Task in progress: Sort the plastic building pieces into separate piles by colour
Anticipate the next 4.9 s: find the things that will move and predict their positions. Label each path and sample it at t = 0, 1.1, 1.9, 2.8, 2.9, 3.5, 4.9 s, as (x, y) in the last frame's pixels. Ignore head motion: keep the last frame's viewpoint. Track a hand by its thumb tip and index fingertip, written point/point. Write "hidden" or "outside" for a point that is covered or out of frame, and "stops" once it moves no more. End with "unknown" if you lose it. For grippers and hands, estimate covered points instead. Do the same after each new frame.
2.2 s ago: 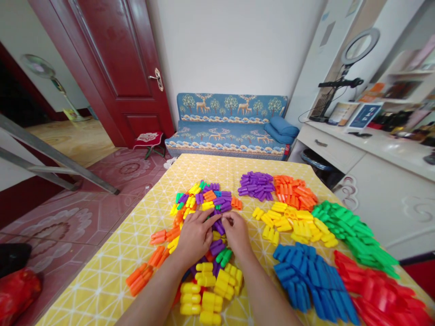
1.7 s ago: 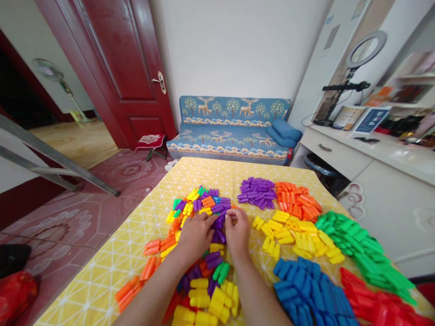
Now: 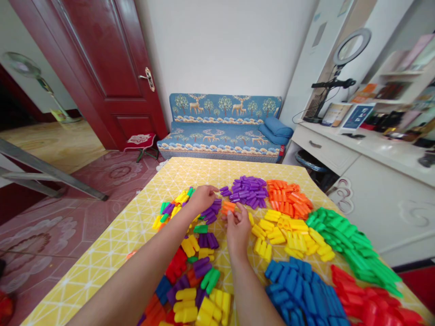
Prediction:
purple building piece: hidden hidden (214, 203) (216, 193) (223, 188) (231, 189) (225, 190)
orange building piece: (229, 207) (220, 212) (220, 213) (220, 213) (220, 212) (219, 212) (210, 219)
left hand: (214, 196)/(218, 192) (221, 196)/(226, 190) (211, 203)/(215, 197) (216, 196)/(215, 191) (221, 191)/(220, 186) (228, 191)/(230, 186) (171, 227)/(168, 217)
right hand: (230, 211)/(235, 203) (225, 216)/(223, 209) (225, 215)/(223, 209) (225, 215)/(224, 209) (225, 215)/(223, 209) (224, 216)/(222, 210) (217, 219)/(216, 212)

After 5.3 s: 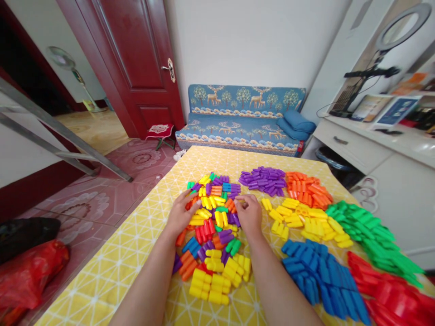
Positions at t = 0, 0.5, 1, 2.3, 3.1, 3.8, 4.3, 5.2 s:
yellow building piece: (222, 218) (219, 216) (271, 192) (276, 192) hidden hidden hidden hidden
yellow building piece: hidden hidden hidden hidden hidden hidden (223, 209) (234, 216)
right hand: (237, 201)/(235, 201) (218, 220)/(217, 212) (274, 196)/(279, 192) (279, 198)/(275, 187) (242, 220)/(236, 213) (208, 308)/(200, 263) (221, 213)/(222, 197) (224, 215)/(224, 199)

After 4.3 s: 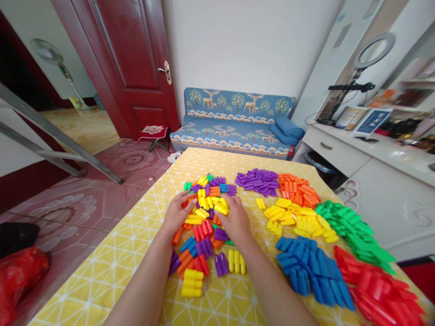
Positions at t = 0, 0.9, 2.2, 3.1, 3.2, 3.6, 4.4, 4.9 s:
yellow building piece: (222, 207) (232, 214) (243, 199) (261, 210) stops
yellow building piece: hidden hidden (229, 220) (229, 220) (229, 220) (229, 220) (225, 219) (240, 200)
right hand: (219, 211)/(220, 196) (222, 213)/(222, 198) (246, 200)/(245, 192) (269, 212)/(256, 205) (270, 211)/(258, 204) (270, 207)/(263, 203) (227, 221)/(227, 212) (246, 203)/(244, 194)

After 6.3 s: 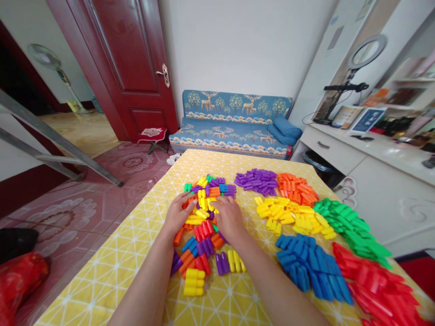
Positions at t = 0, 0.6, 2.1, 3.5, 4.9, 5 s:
yellow building piece: (213, 207) (251, 208) hidden hidden hidden hidden
left hand: (197, 200)/(197, 196) (196, 200)/(197, 196) (196, 200)/(196, 196) (188, 196)/(190, 194) (204, 206)/(204, 195) (204, 206)/(203, 194)
right hand: (217, 213)/(209, 204) (254, 205)/(251, 205) (225, 213)/(228, 198) (222, 221)/(222, 214) stops

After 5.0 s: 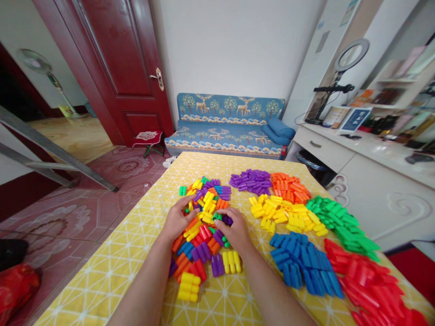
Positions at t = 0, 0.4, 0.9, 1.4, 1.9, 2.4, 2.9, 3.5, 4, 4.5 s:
left hand: (198, 208)/(198, 196) (197, 207)/(199, 204) (190, 200)/(191, 196) (193, 205)/(190, 198) (193, 205)/(192, 200) (193, 205)/(194, 201) (196, 206)/(196, 204) (199, 208)/(199, 209) stops

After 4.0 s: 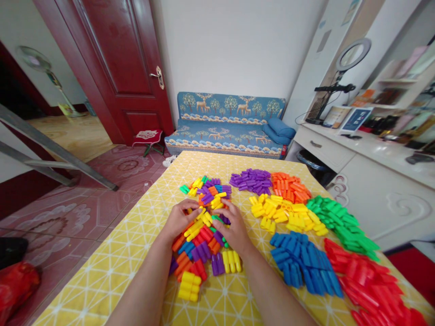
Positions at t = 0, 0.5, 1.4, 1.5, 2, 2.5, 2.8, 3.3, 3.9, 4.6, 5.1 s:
yellow building piece: (207, 218) (213, 215) (208, 218) (207, 218) (211, 219) (238, 200) (262, 199) hidden hidden hidden hidden
right hand: (214, 221)/(214, 212) (215, 220)/(214, 213) (212, 225)/(207, 210) (210, 228)/(205, 212) (211, 228)/(210, 210) (236, 206)/(239, 194) (264, 204)/(261, 192) (251, 204)/(247, 193) (209, 224)/(206, 206) (209, 225)/(202, 207) (210, 225)/(204, 213)

